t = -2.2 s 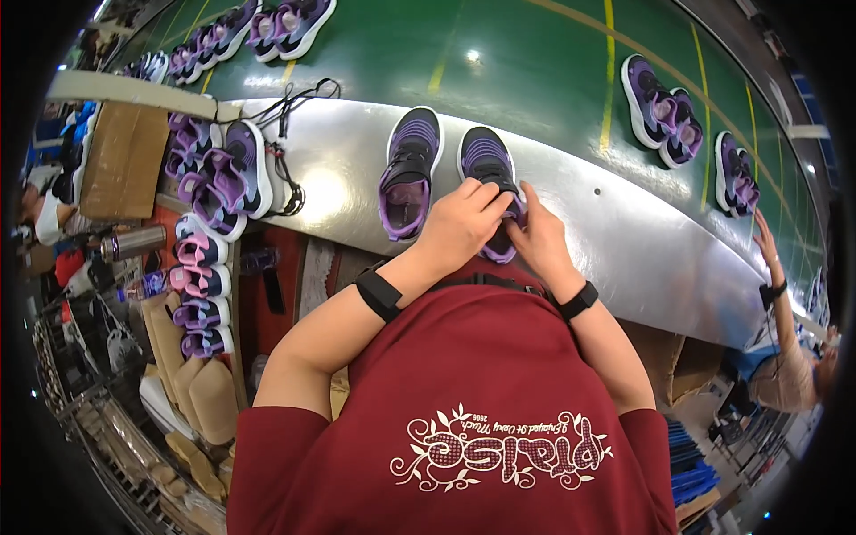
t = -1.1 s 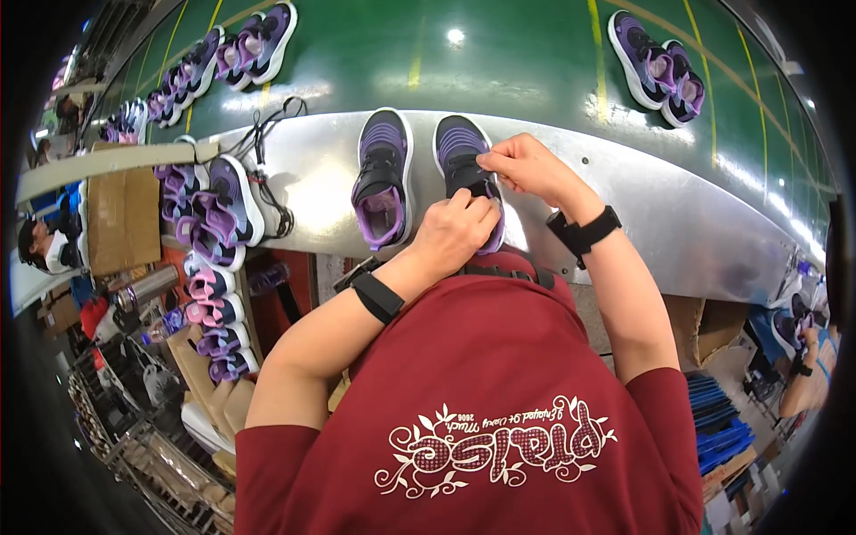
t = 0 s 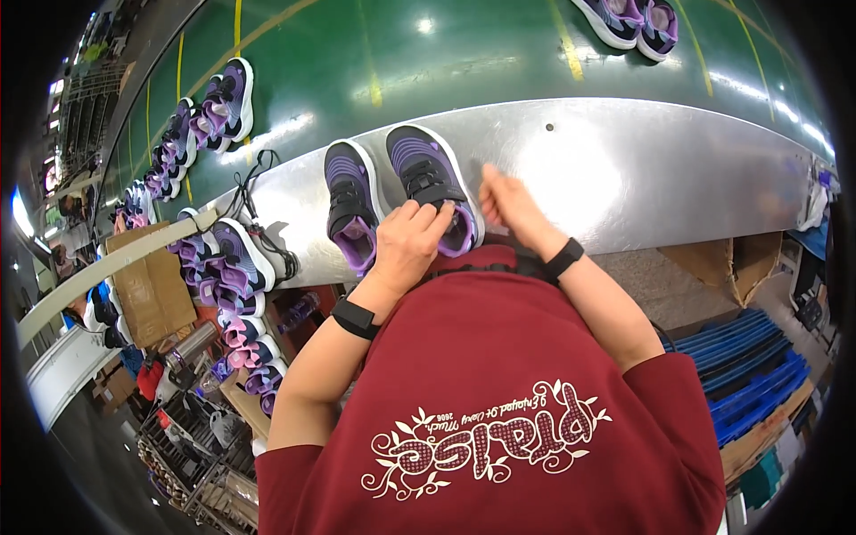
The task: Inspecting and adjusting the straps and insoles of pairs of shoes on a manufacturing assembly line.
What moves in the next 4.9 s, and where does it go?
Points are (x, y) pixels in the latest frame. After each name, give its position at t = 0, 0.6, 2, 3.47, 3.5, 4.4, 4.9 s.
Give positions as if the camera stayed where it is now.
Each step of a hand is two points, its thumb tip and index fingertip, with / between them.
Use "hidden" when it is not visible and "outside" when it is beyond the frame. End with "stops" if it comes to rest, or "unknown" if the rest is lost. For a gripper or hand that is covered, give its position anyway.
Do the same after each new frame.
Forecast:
black and purple sneaker, left foot: (353, 205) (353, 205) (367, 188) (369, 202) (368, 202) (448, 227) (387, 265)
black and purple sneaker, right foot: (433, 185) (436, 183) (502, 143) stops
left hand: (433, 225)/(453, 205) (455, 221)/(464, 202) (376, 188)/(371, 172) (398, 234)/(380, 189) (391, 236)/(370, 192) (402, 190)/(417, 158) (391, 304)/(388, 333)
right hand: (482, 170)/(487, 201) (474, 211)/(470, 177) (401, 235)/(407, 222) (429, 218)/(424, 196) (429, 218)/(424, 195) (365, 99)/(391, 104) (318, 161)/(343, 150)

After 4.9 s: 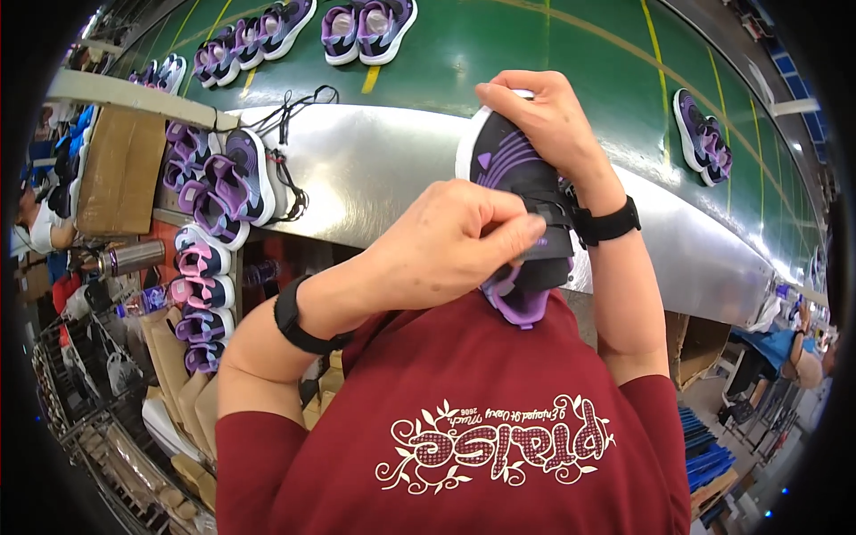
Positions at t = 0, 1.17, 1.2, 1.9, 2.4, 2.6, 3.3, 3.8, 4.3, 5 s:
black and purple sneaker, left foot: (519, 201) (527, 219) (529, 218) (528, 211) (527, 212) (529, 217) (544, 209) (514, 160) (539, 167) (680, 97)
black and purple sneaker, right foot: (564, 172) (564, 172) (564, 172) (564, 172) (564, 172) (564, 172) (564, 172) (564, 172) (575, 174) (687, 115)
left hand: (538, 224)/(505, 261) (506, 228)/(488, 237) (501, 221)/(487, 232) (500, 208)/(504, 193) (489, 201)/(489, 195) (487, 202)/(495, 197) (513, 259)/(520, 211) (462, 184)/(466, 159) (518, 256)/(540, 206) (656, 162)/(669, 133)
right hand: (484, 95)/(487, 103) (530, 103)/(524, 121) (535, 101)/(529, 120) (516, 100)/(516, 103) (507, 97)/(514, 103) (510, 99)/(517, 104) (550, 111)/(547, 126) (626, 126)/(612, 124) (614, 217)/(630, 203) (602, 218)/(616, 200)

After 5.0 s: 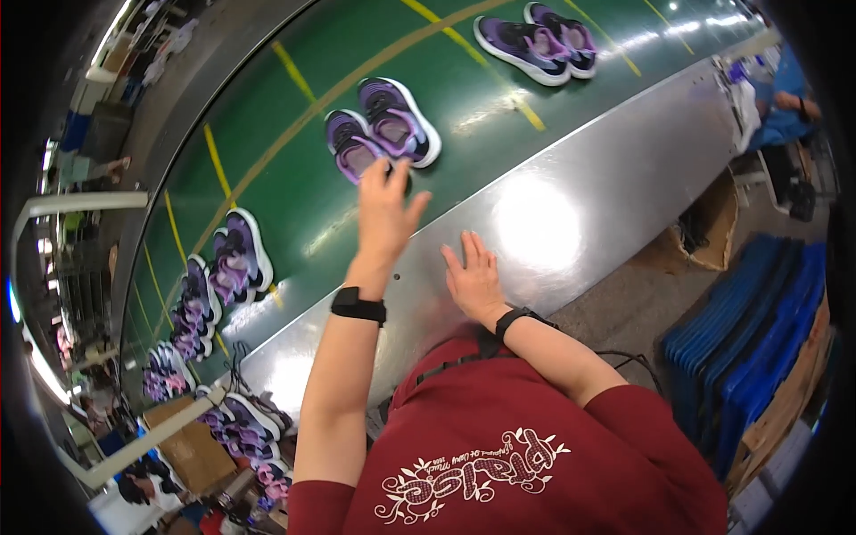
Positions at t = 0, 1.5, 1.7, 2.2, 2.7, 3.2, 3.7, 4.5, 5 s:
black and purple sneaker, left foot: (353, 144) (357, 182) stops
black and purple sneaker, right foot: (247, 251) (350, 324) (351, 324) (355, 320) (355, 324) (353, 328) (361, 321) (336, 357) (337, 368)
left hand: (427, 198)/(407, 160) (384, 375)/(366, 362) (392, 370)/(380, 361) (391, 368)/(384, 360) (339, 351)/(322, 340) (349, 366)/(330, 347) (358, 370)/(356, 357) (258, 340)/(268, 335) (282, 331)/(283, 325)
right hand: (452, 272)/(447, 248) (410, 300)/(401, 285) (349, 353)/(333, 348) (352, 352)/(346, 352) (347, 355)/(338, 354) (354, 364)/(341, 354) (379, 344)/(377, 323) (322, 400)/(333, 389) (287, 414)/(316, 424)

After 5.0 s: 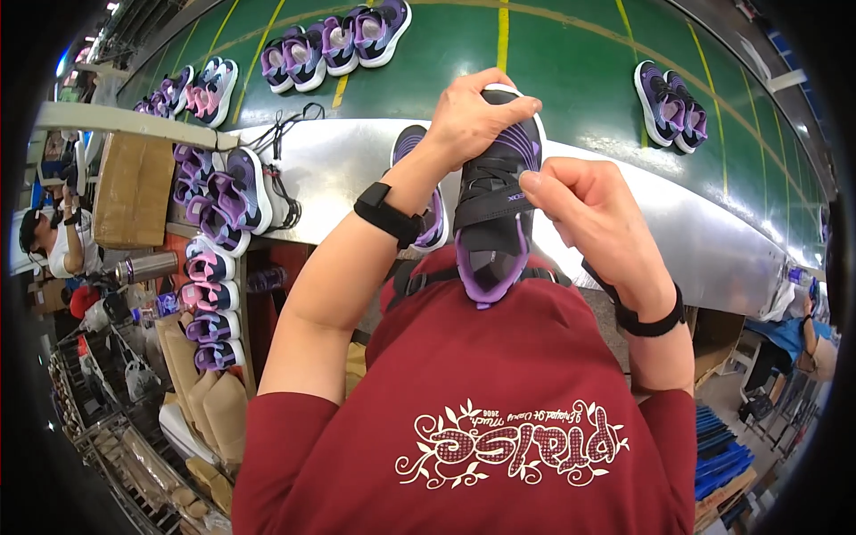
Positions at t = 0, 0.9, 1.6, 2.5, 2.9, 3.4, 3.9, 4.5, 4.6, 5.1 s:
black and purple sneaker, left foot: (420, 187) (420, 187) (420, 187) (393, 166) (398, 166) (457, 175) (475, 208) (422, 193) (417, 196) (607, 201)
black and purple sneaker, right foot: (496, 198) (469, 200) (487, 191) (555, 170) stops
left hand: (529, 106)/(510, 105) (497, 106)/(494, 108) (424, 115)/(416, 111) (423, 198)/(425, 178) (428, 214)/(437, 198) (429, 211)/(441, 194) (427, 211)/(441, 194) (386, 201)/(361, 176) (394, 211)/(385, 187) (512, 218)/(511, 187)
right hand: (528, 176)/(553, 221) (486, 223)/(507, 252) (516, 197)/(514, 185) (453, 188)/(452, 181) (434, 223)/(446, 185) (437, 219)/(443, 203) (474, 222)/(476, 214) (536, 254)/(538, 238) (541, 249)/(539, 233) (669, 163)/(672, 141)

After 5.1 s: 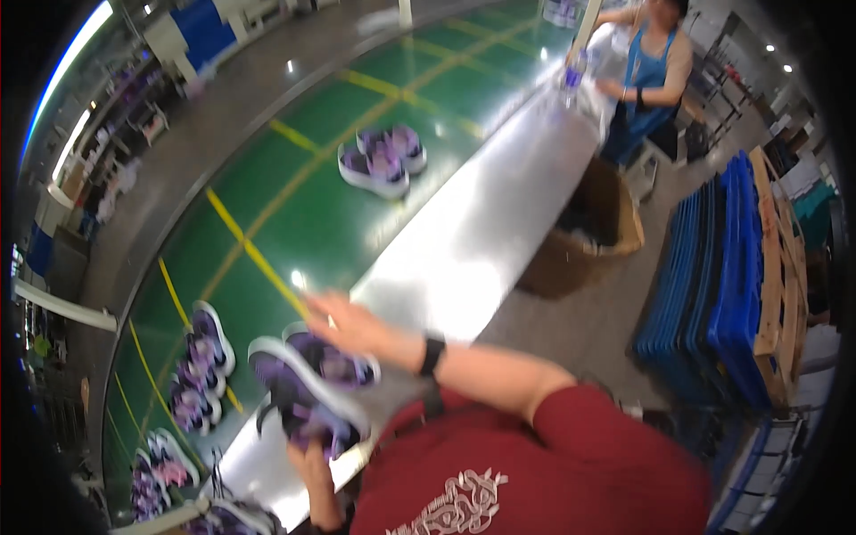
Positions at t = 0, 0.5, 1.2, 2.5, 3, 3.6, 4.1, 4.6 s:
black and purple sneaker, left foot: (308, 397) (354, 369) (327, 412) (351, 386) (315, 372) (399, 268) (429, 219) (430, 226)
black and purple sneaker, right foot: (334, 356) (334, 356) (334, 356) (334, 356) (334, 356) (429, 235) (464, 202) (466, 216)
black and purple sneaker, left foot: (198, 370) (198, 370) (198, 370) (198, 370) (198, 370) (198, 370) (198, 370) (259, 322)
black and purple sneaker, right foot: (211, 340) (211, 340) (211, 340) (211, 340) (211, 340) (211, 340) (211, 340) (291, 283)
black and purple sneaker, left foot: (187, 408) (187, 408) (187, 408) (187, 408) (187, 408) (187, 408) (187, 408) (229, 386)
black and purple sneaker, right foot: (199, 399) (199, 399) (199, 399) (199, 399) (199, 399) (199, 399) (199, 399) (250, 366)
left hand: (317, 435)/(303, 419) (392, 413)/(332, 378) (333, 409)/(352, 439) (364, 421)/(341, 402) (330, 393)/(321, 389) (324, 369)/(313, 364) (252, 381)/(228, 367) (247, 394)/(234, 391)
right hand: (308, 324)/(306, 297) (285, 319)/(303, 313) (274, 344)/(287, 343) (298, 320)/(312, 321) (389, 385)/(356, 373) (450, 290)/(444, 269) (436, 245)/(422, 226) (269, 346)/(257, 332)

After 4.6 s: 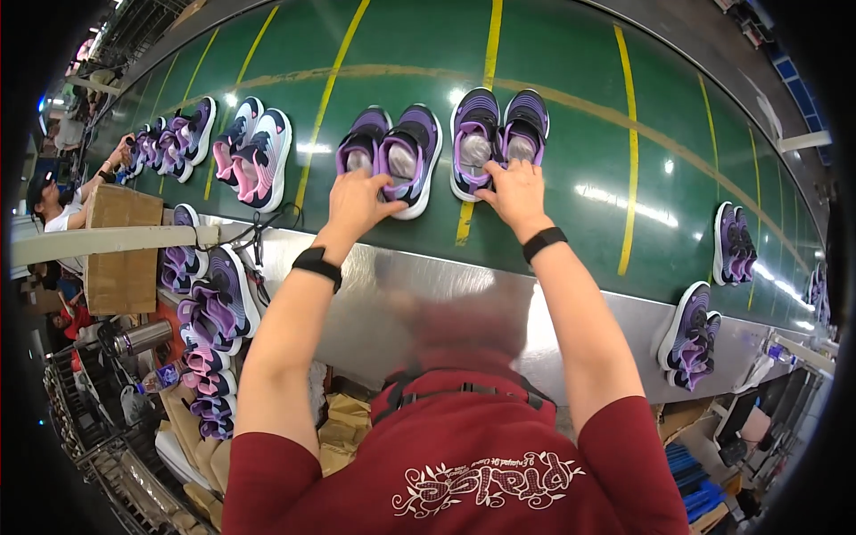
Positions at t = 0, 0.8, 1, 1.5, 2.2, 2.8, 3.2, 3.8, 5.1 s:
black and purple sneaker, left foot: (473, 143) (513, 339) stops
black and purple sneaker, right foot: (523, 138) (561, 321) (553, 307) (545, 334) (556, 372) (573, 396) (575, 418) (564, 415) (582, 356)
black and purple sneaker, left foot: (361, 150) (334, 308) stops
black and purple sneaker, right foot: (409, 160) (382, 312) stops
left hand: (398, 210)/(384, 188) (536, 369)/(552, 357) (550, 337)/(561, 324) (537, 366)/(550, 354) (605, 305)/(581, 292) (623, 316)/(606, 296) (634, 339)/(617, 324) (622, 342)/(610, 331) (506, 289)/(503, 270)
right hand: (482, 199)/(487, 173) (535, 368)/(544, 350) (556, 336)/(577, 311) (552, 356)/(558, 335) (594, 415)/(587, 407) (615, 415)/(607, 434) (615, 433)/(611, 455) (581, 426)/(576, 446) (596, 370)/(590, 359)

